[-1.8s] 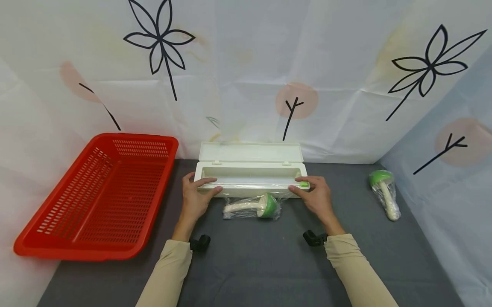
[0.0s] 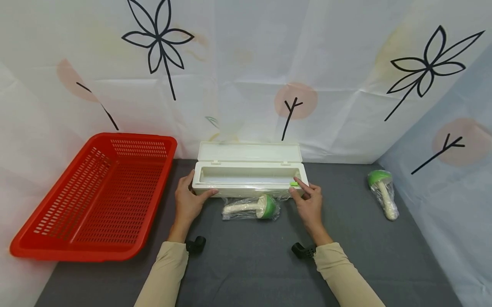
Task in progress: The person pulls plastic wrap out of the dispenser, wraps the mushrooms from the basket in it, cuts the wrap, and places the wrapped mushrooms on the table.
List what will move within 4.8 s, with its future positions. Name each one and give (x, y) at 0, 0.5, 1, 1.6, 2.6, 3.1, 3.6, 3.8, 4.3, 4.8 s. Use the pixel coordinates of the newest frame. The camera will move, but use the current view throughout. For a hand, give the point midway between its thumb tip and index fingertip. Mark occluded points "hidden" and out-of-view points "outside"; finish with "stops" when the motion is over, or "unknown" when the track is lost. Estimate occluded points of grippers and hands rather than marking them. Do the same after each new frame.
green sliding cutter of the wrap dispenser: (294, 183) (294, 183) (294, 183) (288, 184) (282, 184) (282, 184) (282, 184) (282, 184) (283, 184) (274, 185)
left hand: (203, 180) (204, 179) (202, 180) (202, 179) (202, 180) (230, 178) (274, 184) (280, 184) (282, 185) (274, 185)

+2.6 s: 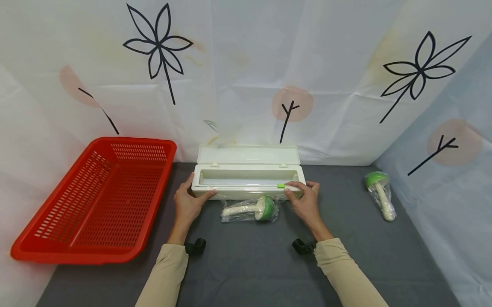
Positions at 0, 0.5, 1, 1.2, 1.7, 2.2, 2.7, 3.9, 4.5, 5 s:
green sliding cutter of the wrap dispenser: (281, 186) (281, 186) (281, 186) (281, 186) (281, 186) (273, 187) (257, 185) (250, 186) (230, 186) (223, 186)
left hand: (202, 182) (228, 180) (272, 186) (278, 186) (280, 187) (272, 187) (255, 187) (248, 186) (228, 186) (219, 187)

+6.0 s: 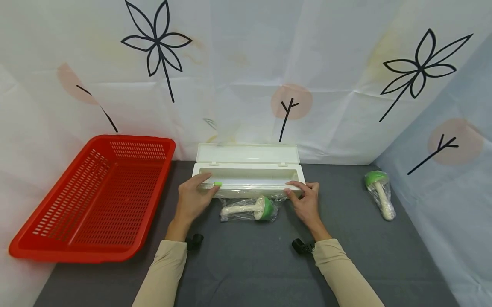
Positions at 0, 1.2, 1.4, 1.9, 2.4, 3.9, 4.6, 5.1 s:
green-capped mushroom in plastic wrap: (250, 208) (250, 208) (250, 208) (250, 208) (250, 208) (257, 209) (260, 212) (260, 212)
green sliding cutter of the wrap dispenser: (218, 184) (214, 184) (208, 184) (194, 185) stops
left hand: (213, 181) (205, 179) (201, 178) (193, 179) (209, 200) (240, 201) (247, 208) (251, 210)
right hand: (285, 188) (286, 188) (285, 187) (286, 188) (293, 181) (266, 205) stops

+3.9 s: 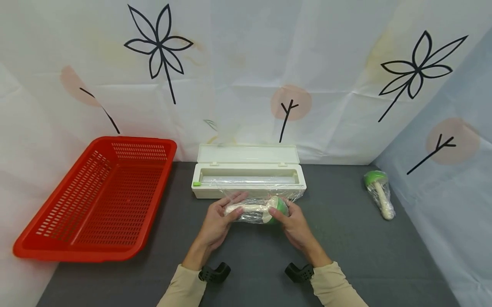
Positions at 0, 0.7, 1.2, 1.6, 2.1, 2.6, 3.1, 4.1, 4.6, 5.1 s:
green-capped mushroom in plastic wrap: (258, 209) (260, 211) (261, 211) (261, 210) (262, 213) (266, 211) (267, 210) (272, 210) (282, 223) (291, 235)
left hand: (241, 201) (247, 208) (251, 210) (252, 208) (257, 213) (258, 215) (261, 216) (267, 224) (237, 215) (155, 200)
right hand: (267, 205) (267, 204) (267, 202) (270, 198) (269, 196) (272, 192) (274, 192) (279, 189) (280, 196) (281, 212)

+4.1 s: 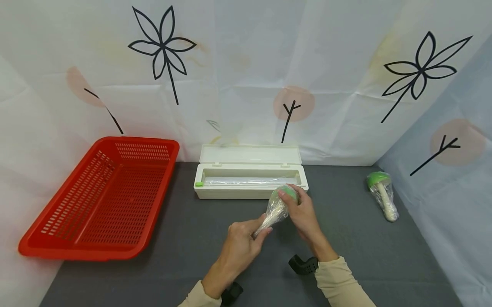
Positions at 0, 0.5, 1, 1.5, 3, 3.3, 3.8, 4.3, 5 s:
green-capped mushroom in plastic wrap: (274, 211) (284, 223) (294, 235) (292, 236) (294, 235) (306, 235) (348, 212) (353, 192) (353, 192)
left hand: (269, 224) (239, 215) (158, 200) (151, 212) stops
right hand: (281, 189) (282, 197) (283, 213) (281, 213) (296, 248) (310, 247) (352, 224) (359, 203) (362, 198)

